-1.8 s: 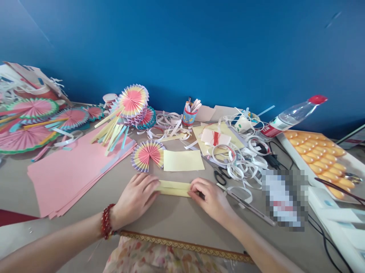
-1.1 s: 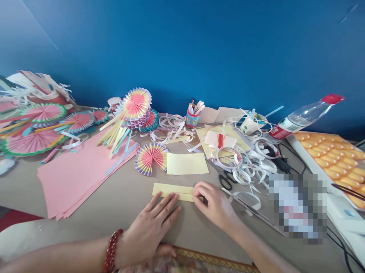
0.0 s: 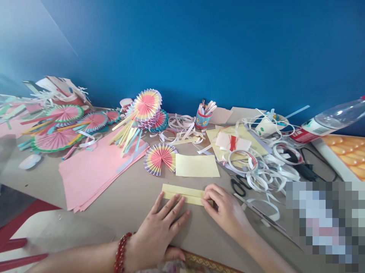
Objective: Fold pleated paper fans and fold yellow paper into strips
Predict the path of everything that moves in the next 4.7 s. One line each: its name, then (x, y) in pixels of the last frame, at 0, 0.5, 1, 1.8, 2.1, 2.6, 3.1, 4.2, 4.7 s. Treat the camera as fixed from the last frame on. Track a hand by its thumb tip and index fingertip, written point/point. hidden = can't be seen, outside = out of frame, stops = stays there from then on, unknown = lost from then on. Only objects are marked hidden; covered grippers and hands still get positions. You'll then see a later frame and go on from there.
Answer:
left hand: (186, 264)/(191, 212) (186, 264)/(192, 213) (186, 263)/(192, 213) (185, 269)/(192, 212) (185, 270)/(191, 213) (169, 264)/(177, 208) (161, 211)/(170, 193) (175, 200)/(174, 204) (174, 195)/(174, 200)
right hand: (206, 197)/(209, 204) (206, 198)/(208, 204) (206, 198)/(208, 202) (208, 212)/(196, 204) (233, 215)/(215, 209) (206, 217)/(196, 208) (207, 216)/(196, 208) (206, 204)/(204, 208) (207, 198)/(210, 204)

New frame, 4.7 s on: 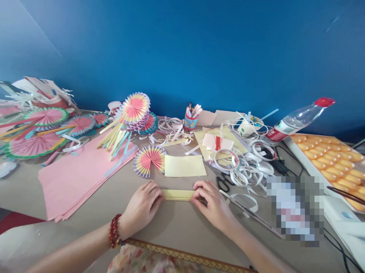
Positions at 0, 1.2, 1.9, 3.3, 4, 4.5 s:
left hand: (162, 195)/(162, 200) (160, 195)/(160, 199) (155, 194)/(154, 199) (152, 194)/(151, 196) (155, 199)/(174, 201) (136, 201)/(158, 199)
right hand: (194, 196)/(197, 201) (198, 196)/(198, 200) (198, 196)/(199, 200) (201, 197)/(194, 196) (196, 201)/(178, 199) (194, 202)/(179, 200)

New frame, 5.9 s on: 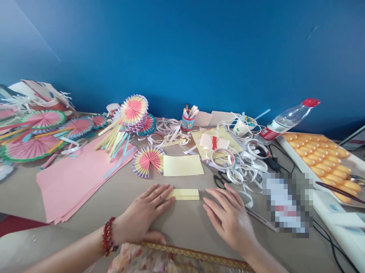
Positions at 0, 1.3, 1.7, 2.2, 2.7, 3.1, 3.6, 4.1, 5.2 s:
left hand: (165, 247)/(176, 199) (174, 188)/(177, 192) (174, 191)/(176, 197) (172, 204)/(170, 206) (168, 197)/(167, 201) (169, 194)/(168, 198) (169, 193)/(168, 198) (169, 192)/(167, 198) (154, 194)/(154, 198)
right hand: (208, 205)/(202, 200) (196, 204)/(190, 201) (186, 204)/(183, 200) (191, 204)/(186, 203) (192, 199)/(192, 203) (196, 195)/(197, 200) (199, 196)/(201, 200) stops

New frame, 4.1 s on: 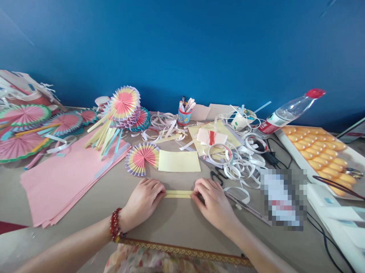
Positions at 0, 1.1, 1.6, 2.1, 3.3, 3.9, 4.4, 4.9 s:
folded yellow paper strip: (178, 194) (172, 194) (170, 195) (172, 194) (170, 194) (169, 194) (173, 193) (169, 194)
left hand: (165, 191)/(163, 196) (149, 193)/(149, 196) (148, 194)/(150, 193) (148, 192)/(150, 197) (149, 192)/(150, 195) (148, 192)/(153, 192) (170, 233)/(177, 197) (143, 219)/(148, 192)
right hand: (195, 193)/(197, 197) (195, 192)/(198, 197) (196, 192)/(197, 197) (195, 192)/(198, 197) (201, 196)/(183, 190) (189, 202)/(175, 196) stops

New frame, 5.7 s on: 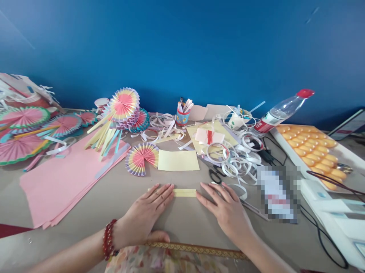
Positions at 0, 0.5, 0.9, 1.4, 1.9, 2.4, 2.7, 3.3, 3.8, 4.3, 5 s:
folded yellow paper strip: (181, 193) (180, 193) (175, 192) (175, 192) (174, 191) (173, 193) (173, 194) (172, 196) (179, 194) (177, 203) (175, 201)
right hand: (209, 201)/(195, 194) (190, 196)/(188, 197) (190, 191)/(188, 194) (190, 187)/(191, 192) (197, 188)/(194, 191) (197, 191)/(194, 194) (197, 193)/(194, 195) (201, 195)/(192, 197) (191, 194)/(189, 200) (197, 200)/(199, 208) (200, 188)/(207, 196)

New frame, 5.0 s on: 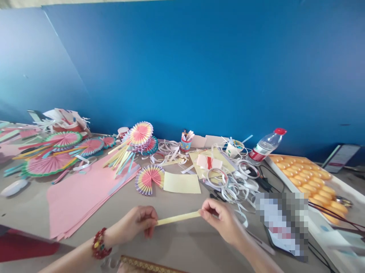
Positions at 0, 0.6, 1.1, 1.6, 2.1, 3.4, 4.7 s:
folded yellow paper strip: (178, 218) (168, 215) (171, 213) (147, 208) (147, 208) (159, 167) (154, 164)
yellow rectangular paper sheet: (181, 183) (181, 183) (181, 183) (181, 183) (184, 183) (176, 222) (172, 206)
left hand: (160, 219)/(153, 226) (159, 205)/(161, 205) (154, 214)/(159, 215) (153, 190)/(156, 188) (168, 186)/(171, 185) (155, 165)/(156, 166) (172, 240)/(182, 219)
right hand: (200, 207)/(207, 217) (192, 204)/(199, 211) (185, 204)/(189, 213) (193, 214)/(191, 217) (198, 211)/(192, 207) (200, 227)/(191, 228) (191, 205)/(191, 211)

